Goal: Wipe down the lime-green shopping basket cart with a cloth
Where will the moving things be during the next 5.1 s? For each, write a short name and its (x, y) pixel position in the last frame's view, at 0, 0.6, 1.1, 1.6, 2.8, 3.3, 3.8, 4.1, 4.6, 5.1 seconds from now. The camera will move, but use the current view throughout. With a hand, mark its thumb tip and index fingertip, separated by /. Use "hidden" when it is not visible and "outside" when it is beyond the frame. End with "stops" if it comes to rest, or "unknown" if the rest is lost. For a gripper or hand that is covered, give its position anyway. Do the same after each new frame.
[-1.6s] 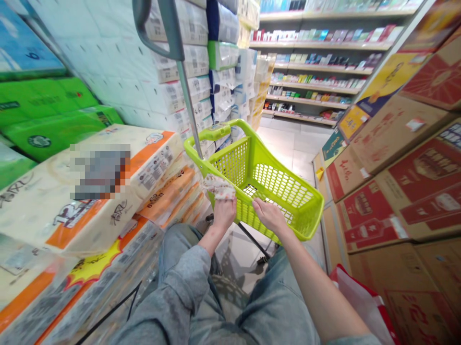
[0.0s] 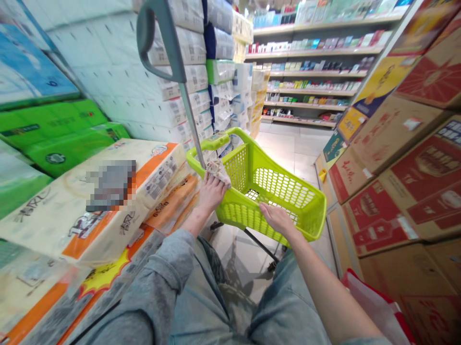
lime-green shopping basket cart: (257, 189) (257, 186) (257, 186) (258, 186) (264, 182) (263, 180) stops
white patterned cloth: (218, 172) (220, 175) (205, 163) (208, 160) (215, 189) (219, 196) (220, 199) (228, 211) (224, 215) (220, 196)
left hand: (229, 187)/(229, 181) (215, 185)/(223, 176) (204, 169)/(202, 164) (213, 164)/(209, 159) (224, 197)/(225, 188) (219, 199)/(226, 196) (234, 194)/(237, 192) (236, 206)/(239, 205) (241, 211)/(245, 209) (238, 199)/(242, 195)
right hand: (261, 206)/(260, 209) (265, 204)/(264, 206) (266, 203)/(264, 205) (269, 200)/(268, 204) (242, 179)/(250, 193) stops

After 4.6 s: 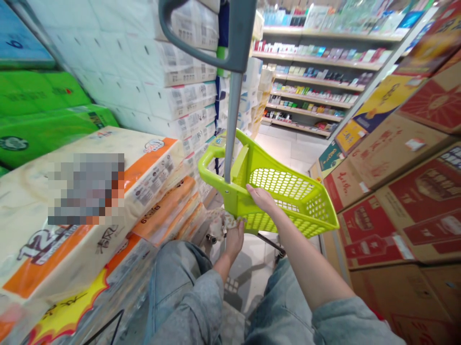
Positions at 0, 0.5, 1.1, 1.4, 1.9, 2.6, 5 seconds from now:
lime-green shopping basket cart: (267, 187) (268, 189) (268, 192) (269, 194) (272, 193) (282, 194) (285, 196)
white patterned cloth: (223, 224) (220, 204) (212, 194) (203, 169) (215, 180) (238, 188) hidden
left hand: (241, 221)/(245, 218) (241, 209)/(244, 204) (233, 197)/(229, 195) (227, 183)/(223, 177) (221, 188)/(218, 186) (247, 185)/(234, 191) unknown
right hand: (246, 185)/(252, 201) (246, 186)/(252, 202) (244, 188)/(248, 204) (245, 188)/(248, 204) (253, 192)/(261, 206) (268, 189)/(258, 193) (273, 197)/(267, 205)

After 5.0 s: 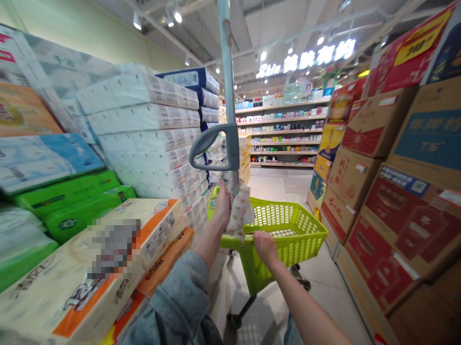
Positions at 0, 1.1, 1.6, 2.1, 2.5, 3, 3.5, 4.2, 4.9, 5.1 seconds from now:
lime-green shopping basket cart: (267, 230) (263, 229) (261, 227) (258, 225) (255, 225) (249, 225) (248, 220) (251, 212) stops
white patterned cloth: hidden (220, 227) (212, 217) (233, 234) (234, 237) (233, 267) (235, 258) (251, 229) (237, 211) (231, 210)
right hand: (256, 232)/(254, 241) (258, 232)/(260, 243) (263, 232)/(264, 242) (265, 231)/(265, 242) (266, 231)/(268, 242) (272, 229)/(273, 240) (274, 225)/(269, 233) (285, 221)/(289, 215) (282, 227)/(287, 216) (289, 226)/(294, 218)

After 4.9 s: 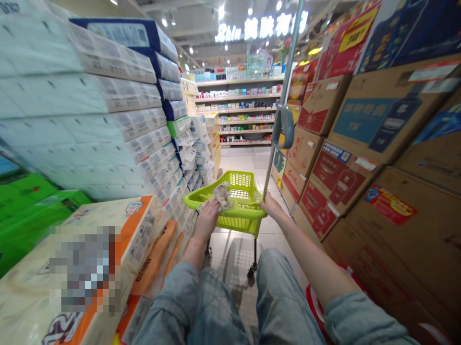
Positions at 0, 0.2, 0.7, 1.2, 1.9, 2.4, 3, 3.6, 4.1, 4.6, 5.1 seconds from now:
white patterned cloth: (222, 196) (215, 197) (235, 196) (216, 198) (243, 203) (234, 203) (217, 215) (225, 217) (218, 220) (221, 216) (224, 219)
left hand: (219, 210)/(224, 202) (217, 204)/(219, 196) (237, 204)/(240, 197) (223, 217)/(226, 203) (245, 212)/(243, 199) (228, 197)/(226, 200) (215, 216)/(214, 209) (226, 223)/(219, 219) (214, 224)/(216, 213) (222, 220)/(224, 216) (222, 220)/(220, 220)
right hand: (260, 202)/(263, 193) (265, 200)/(269, 193) (250, 207)/(250, 209) (244, 201)/(246, 196) (255, 199)/(258, 208) (257, 198)/(261, 206) (257, 198)/(261, 206) (259, 197)/(264, 206) (260, 197)/(266, 206) stops

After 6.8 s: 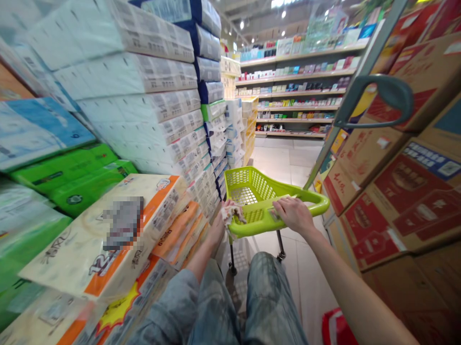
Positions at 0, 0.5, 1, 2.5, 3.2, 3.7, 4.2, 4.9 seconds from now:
lime-green shopping basket cart: (261, 199) (258, 202) (256, 201) (254, 206) (255, 202) (253, 201) (254, 202) (252, 207)
white patterned cloth: hidden (237, 212) (232, 216) (277, 222) (282, 202) (289, 193) (287, 190) (265, 213)
right hand: (274, 203)/(277, 211) (275, 203)/(279, 211) (277, 201)/(277, 208) (293, 187)/(293, 191) (296, 187)/(293, 185) (298, 186)/(293, 185) (301, 185)/(295, 186) (300, 188)/(295, 190)

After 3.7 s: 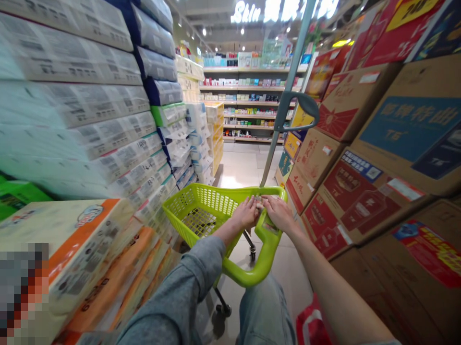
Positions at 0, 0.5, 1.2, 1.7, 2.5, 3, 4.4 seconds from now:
white patterned cloth: (257, 206) (255, 202) (233, 236) (237, 270) (222, 243) (208, 246) (210, 254)
left hand: (258, 213)/(258, 201) (258, 208)/(253, 200) (225, 233)/(222, 239) (220, 275)/(235, 259) (201, 261)/(211, 239) (216, 271)/(218, 253) (219, 267)/(226, 256)
right hand: (265, 201)/(261, 198) (268, 199)/(263, 199) (267, 202)/(263, 204) (265, 202)/(264, 207) (266, 202)/(265, 202) (235, 220)/(239, 227) (220, 239)/(238, 253)

